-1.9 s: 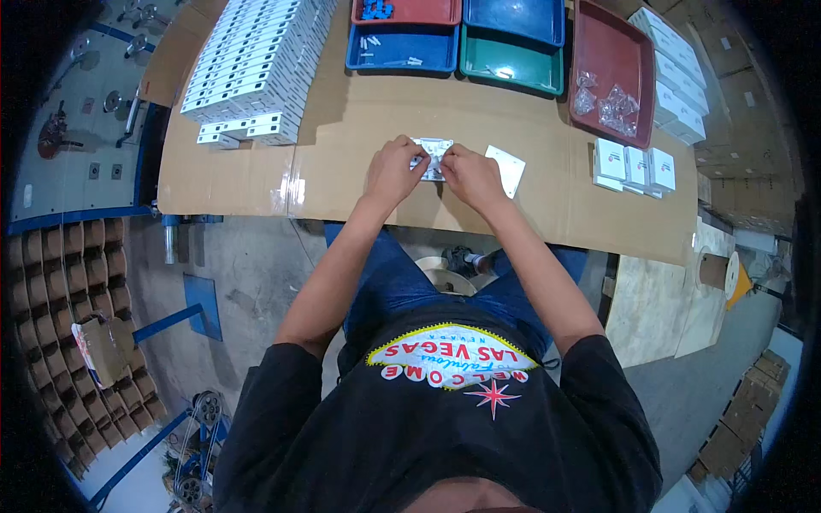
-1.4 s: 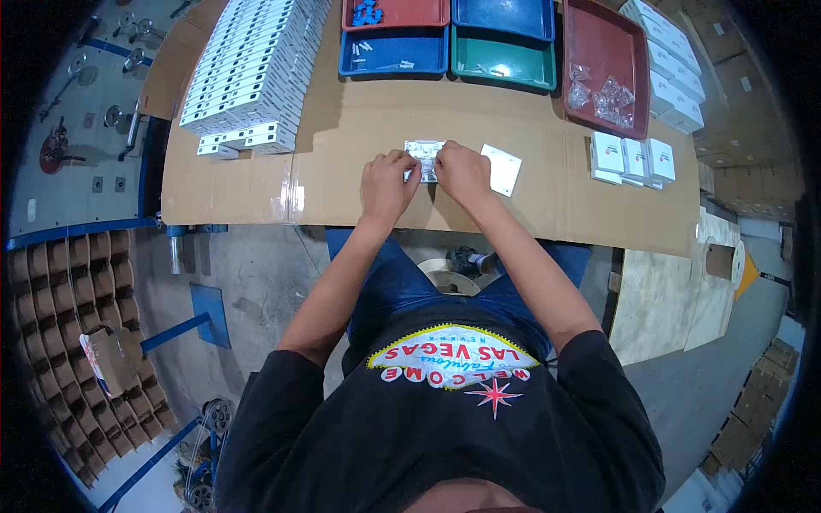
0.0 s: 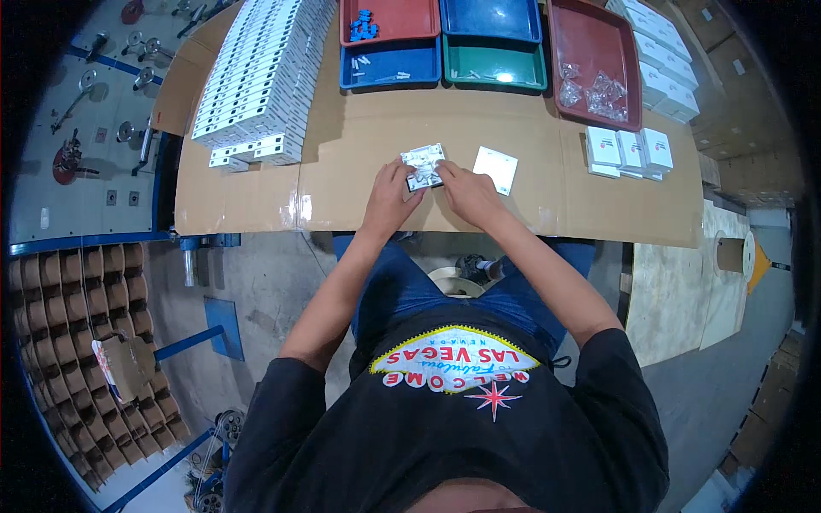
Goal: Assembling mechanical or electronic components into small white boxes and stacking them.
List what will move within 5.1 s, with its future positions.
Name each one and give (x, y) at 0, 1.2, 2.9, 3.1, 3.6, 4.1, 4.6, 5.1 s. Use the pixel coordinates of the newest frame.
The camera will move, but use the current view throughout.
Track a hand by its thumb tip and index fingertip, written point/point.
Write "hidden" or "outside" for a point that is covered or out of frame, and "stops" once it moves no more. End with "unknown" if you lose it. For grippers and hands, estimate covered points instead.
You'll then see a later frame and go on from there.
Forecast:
small blue connector: hidden hidden (449, 109) (437, 126) (407, 162) (409, 162) (406, 163) (405, 169)
left hand: (423, 191)/(414, 170) (425, 201)/(388, 166) (429, 199)/(386, 162) (428, 199)/(386, 161) (432, 196)/(392, 160) stops
right hand: (449, 188)/(441, 172) (476, 127)/(480, 126) (456, 119)/(440, 93) (440, 138)/(434, 117) (412, 168)/(404, 154) (414, 169)/(405, 155) (413, 173)/(406, 155) (413, 177)/(410, 152)

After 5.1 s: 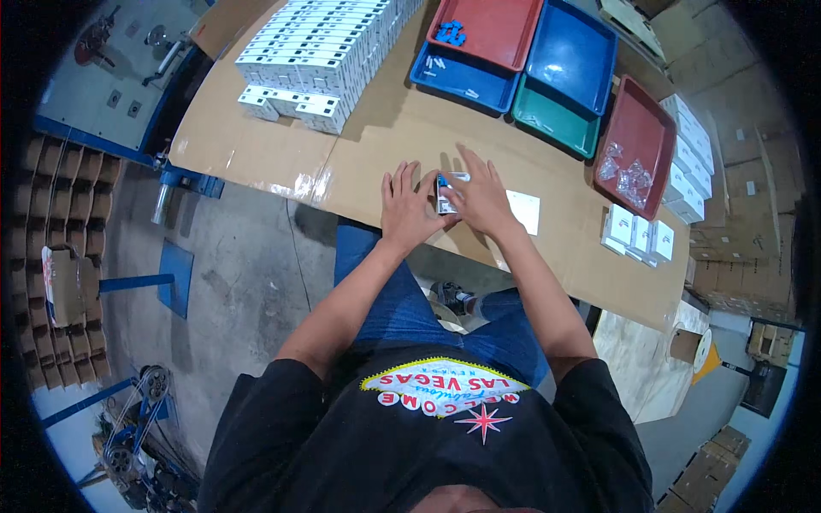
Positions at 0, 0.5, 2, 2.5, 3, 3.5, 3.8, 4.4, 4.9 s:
white square box base: (452, 194) (458, 196) (480, 245) (466, 244) (479, 250) (481, 258) (479, 258) (500, 231) (499, 265)
white square box lid with logo: (522, 212) (525, 209) (530, 260) (486, 274) (512, 283) (507, 283) (504, 282) (507, 281) (506, 295)
small blue connector: (443, 182) (439, 181) (466, 224) hidden hidden hidden hidden hidden hidden
left hand: (455, 217)/(434, 170) (461, 220)/(432, 171) (452, 229)/(484, 215) (456, 237)/(491, 235) (476, 241)/(509, 242) (480, 248)/(506, 248) (477, 250)/(501, 249) (484, 271)/(490, 236) (487, 290)/(493, 266)
right hand: (448, 193)/(454, 167) (513, 210)/(534, 204) (504, 259)/(531, 202) (457, 298)/(487, 218) (471, 304)/(507, 227) (475, 309)/(505, 235) (473, 308)/(504, 235) (502, 292)/(532, 242) (498, 296)/(508, 276)

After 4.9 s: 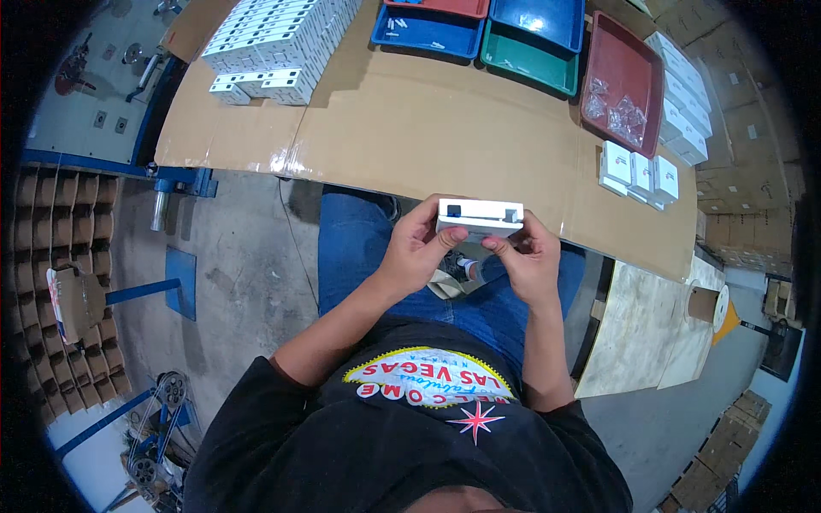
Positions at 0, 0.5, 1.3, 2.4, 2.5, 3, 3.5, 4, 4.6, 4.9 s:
white square box base: (481, 209) (480, 225) (486, 225) (471, 191) (467, 185) (443, 183) (411, 114) (239, 59) (216, 68) (224, 66)
white square box lid with logo: (480, 227) (479, 239) (486, 238) (469, 218) (466, 214) (455, 193) hidden hidden hidden hidden
left hand: (464, 230)/(469, 204) (466, 245)/(471, 211) (475, 252)/(478, 214) (460, 221)/(457, 192) (463, 221)/(457, 187) (423, 203)/(439, 175) (428, 205)/(439, 209) (444, 204)/(455, 212) stops
right hand: (482, 240)/(492, 218) (491, 250)/(501, 210) (498, 241)/(504, 213) (477, 226)/(484, 200) (476, 221)/(485, 198) (450, 224)/(476, 185) (422, 124)/(419, 123) (250, 73)/(248, 43) (230, 76)/(212, 61) (238, 73)/(221, 55)

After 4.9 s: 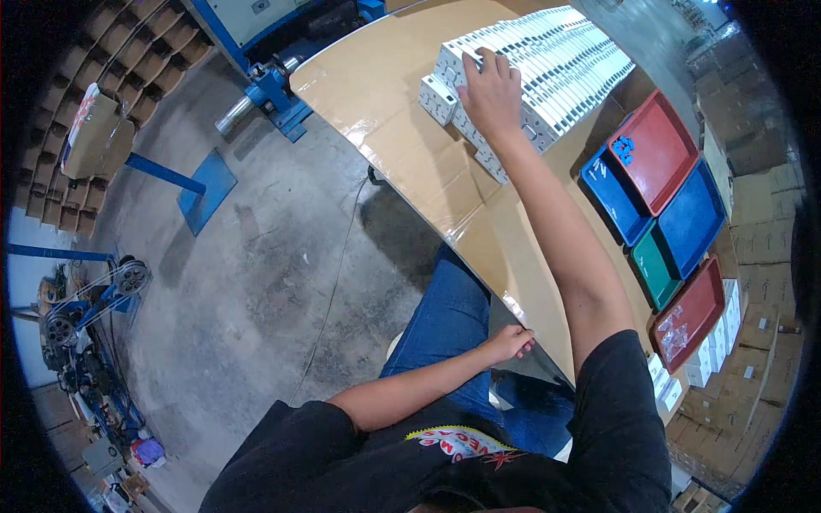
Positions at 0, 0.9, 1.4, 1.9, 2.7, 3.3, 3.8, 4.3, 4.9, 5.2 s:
small white box with logo: (654, 368) (654, 368) (654, 368) (649, 374) (598, 395) (588, 411) (596, 421) (595, 424) (585, 419) (601, 423)
left hand: (533, 331)/(532, 341) (516, 326)/(516, 339) (516, 332)/(513, 342) (525, 350)/(520, 352) (597, 379)/(597, 361) (587, 385)/(583, 387) (585, 403)/(586, 398) (582, 409)/(585, 399) (580, 411)/(588, 379) (566, 432)/(596, 383)
right hand: (462, 89)/(465, 57) (585, 245)/(594, 233) (630, 370)/(647, 368) (632, 375)/(646, 374) (555, 422)/(603, 409) (546, 424)/(595, 385) (572, 435)/(593, 397) (574, 440)/(589, 401) (582, 448)/(607, 396) (590, 435)/(608, 386)

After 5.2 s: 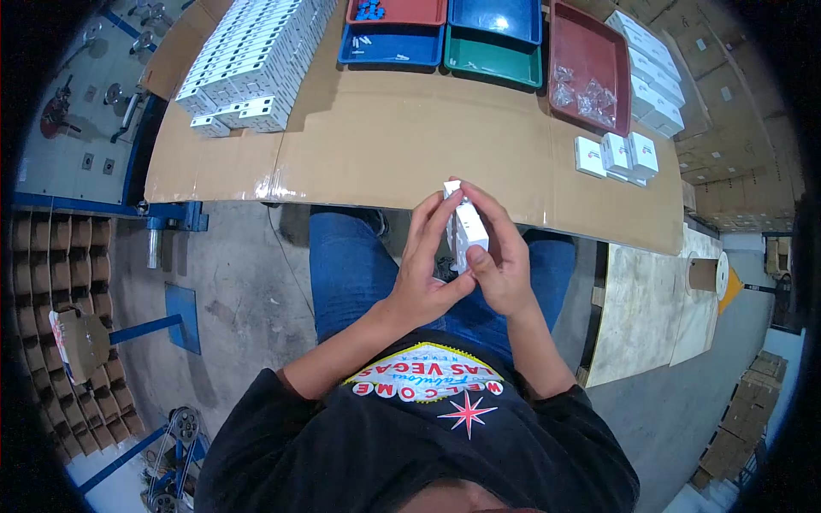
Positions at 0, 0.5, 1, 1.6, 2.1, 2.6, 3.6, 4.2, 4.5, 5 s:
small white box with logo: (466, 228) (455, 235) (453, 235) (452, 219) (455, 216) (447, 215) (433, 216) (450, 223) stops
left hand: (479, 272)/(455, 195) (475, 289)/(442, 213) (478, 288)/(443, 213) (469, 252)/(445, 191) (419, 196)/(457, 199) (408, 191)/(452, 193) (382, 194)/(444, 198) (438, 221)/(462, 209) (448, 232)/(466, 213) (447, 234)/(466, 216)

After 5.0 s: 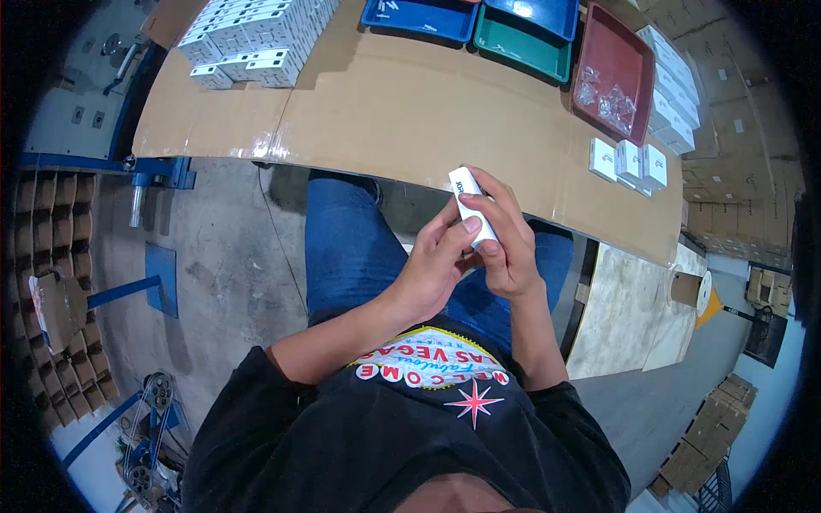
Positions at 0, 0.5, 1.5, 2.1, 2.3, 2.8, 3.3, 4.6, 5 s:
small white box with logo: (473, 210) (475, 216) (468, 228) (444, 236) (434, 244) (431, 251) (416, 218) (455, 227) (432, 235)
left hand: (472, 218)/(487, 201) (463, 218)/(486, 201) (440, 199)/(485, 208) (475, 292)/(436, 181) (465, 304)/(431, 192) (462, 307)/(430, 205) (411, 243)/(406, 172) (474, 272)/(442, 166) (465, 290)/(423, 185)
right hand: (482, 243)/(464, 196) (494, 253)/(466, 190) (451, 290)/(471, 182) (448, 224)/(434, 182) (448, 221)/(425, 187) (451, 227)/(421, 196) (446, 231)/(434, 187) (470, 208)/(453, 170) (442, 215)/(419, 182)

